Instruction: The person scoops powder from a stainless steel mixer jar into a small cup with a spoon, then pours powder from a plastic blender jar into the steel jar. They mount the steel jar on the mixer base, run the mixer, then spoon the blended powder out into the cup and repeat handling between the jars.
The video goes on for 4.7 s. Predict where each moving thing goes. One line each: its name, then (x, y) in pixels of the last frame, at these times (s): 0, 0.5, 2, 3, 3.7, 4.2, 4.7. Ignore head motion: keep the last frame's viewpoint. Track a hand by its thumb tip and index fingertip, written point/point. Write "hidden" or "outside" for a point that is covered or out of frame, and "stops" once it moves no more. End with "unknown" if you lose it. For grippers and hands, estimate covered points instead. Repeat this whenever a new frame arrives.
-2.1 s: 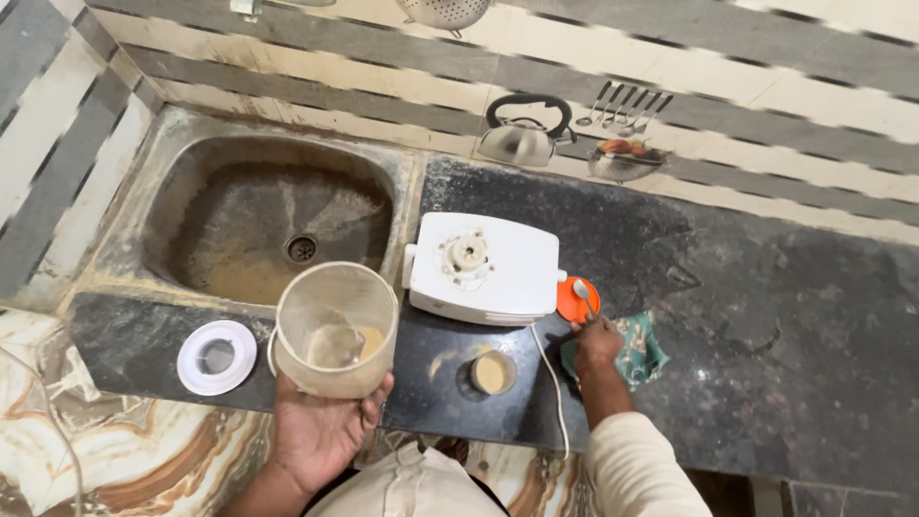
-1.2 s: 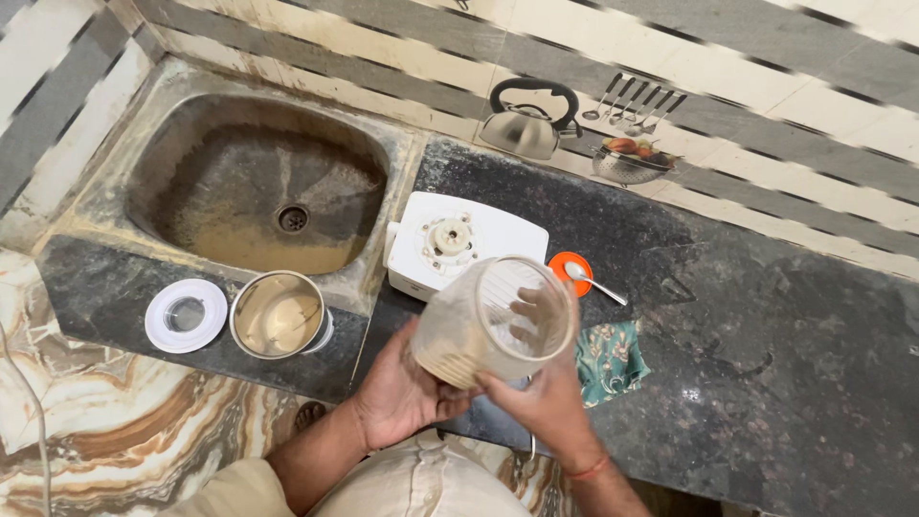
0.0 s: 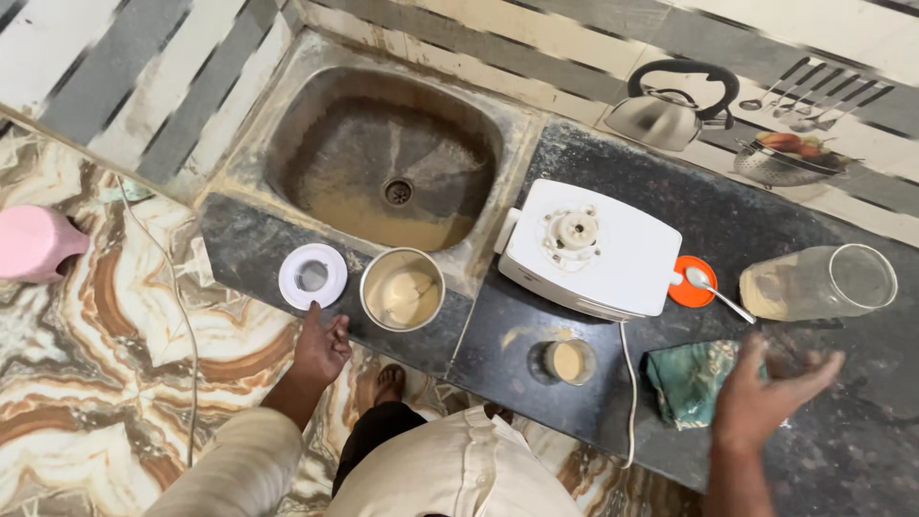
white round lid with clear center: (313, 276) (299, 259) (371, 279) (385, 275) (384, 276) (381, 277) (526, 238)
stainless steel mixer jar: (402, 290) (402, 290) hidden hidden hidden hidden (510, 250)
left hand: (315, 300)/(339, 314) (307, 282)/(317, 294) (361, 256)/(380, 258) (361, 257)/(378, 256) (361, 258)/(378, 259) (363, 250)/(384, 250) (391, 203)/(412, 203)
right hand: (746, 343)/(836, 355) (412, 373)/(450, 317) (345, 331)/(356, 248) (347, 322)/(359, 254) (345, 322)/(357, 255) (348, 324)/(363, 242) (487, 274)/(548, 172)

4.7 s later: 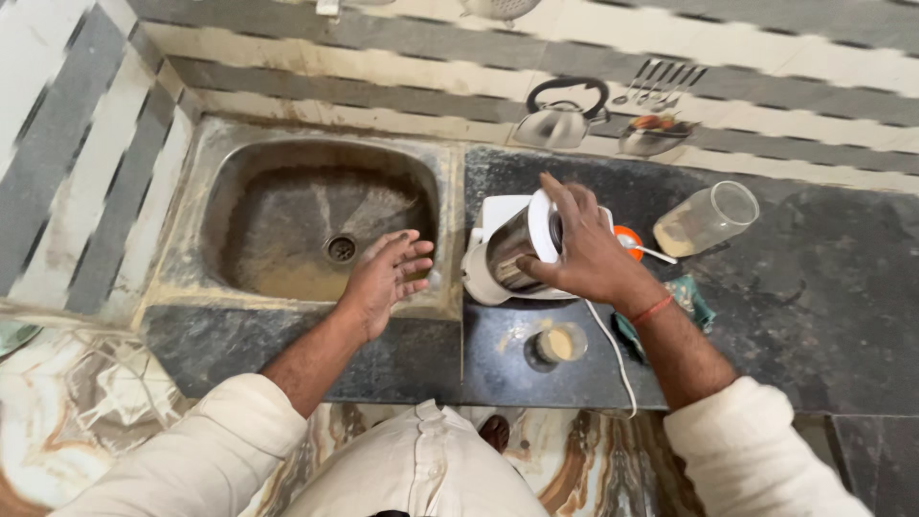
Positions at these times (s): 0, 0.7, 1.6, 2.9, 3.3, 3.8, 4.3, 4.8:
white round lid with clear center: (549, 227) (561, 188) (557, 190) (552, 180) stops
stainless steel mixer jar: (510, 251) (552, 223) (548, 230) stops
small glass cup: (559, 343) (559, 343) (559, 343) (635, 343) (657, 337) (686, 346) stops
left hand: (404, 239)/(415, 236) (546, 199)/(527, 180) (547, 198)/(528, 180) (543, 188)/(518, 171) (539, 186)/(513, 170) stops
right hand: (522, 267)/(546, 173) (566, 239)/(535, 163) (543, 238)/(568, 159) (585, 376)/(598, 331) (594, 360)/(606, 329) (547, 336)/(555, 310) (553, 345)/(563, 320) (553, 339)/(565, 317)

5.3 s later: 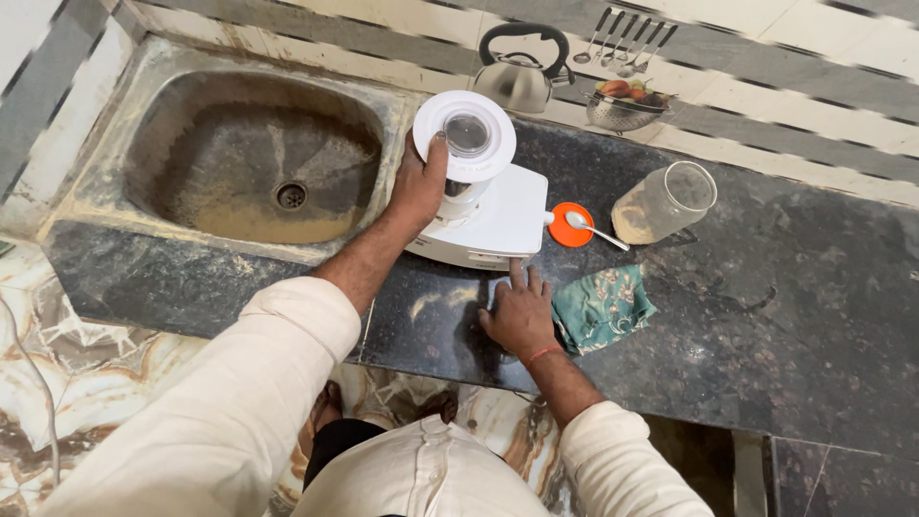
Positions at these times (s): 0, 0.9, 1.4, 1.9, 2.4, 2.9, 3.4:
left hand: (440, 142)/(429, 122) (439, 132)/(428, 122) (433, 119)/(414, 112) stops
right hand: (483, 316)/(502, 296) (513, 177)/(526, 177) (488, 105)/(478, 110) stops

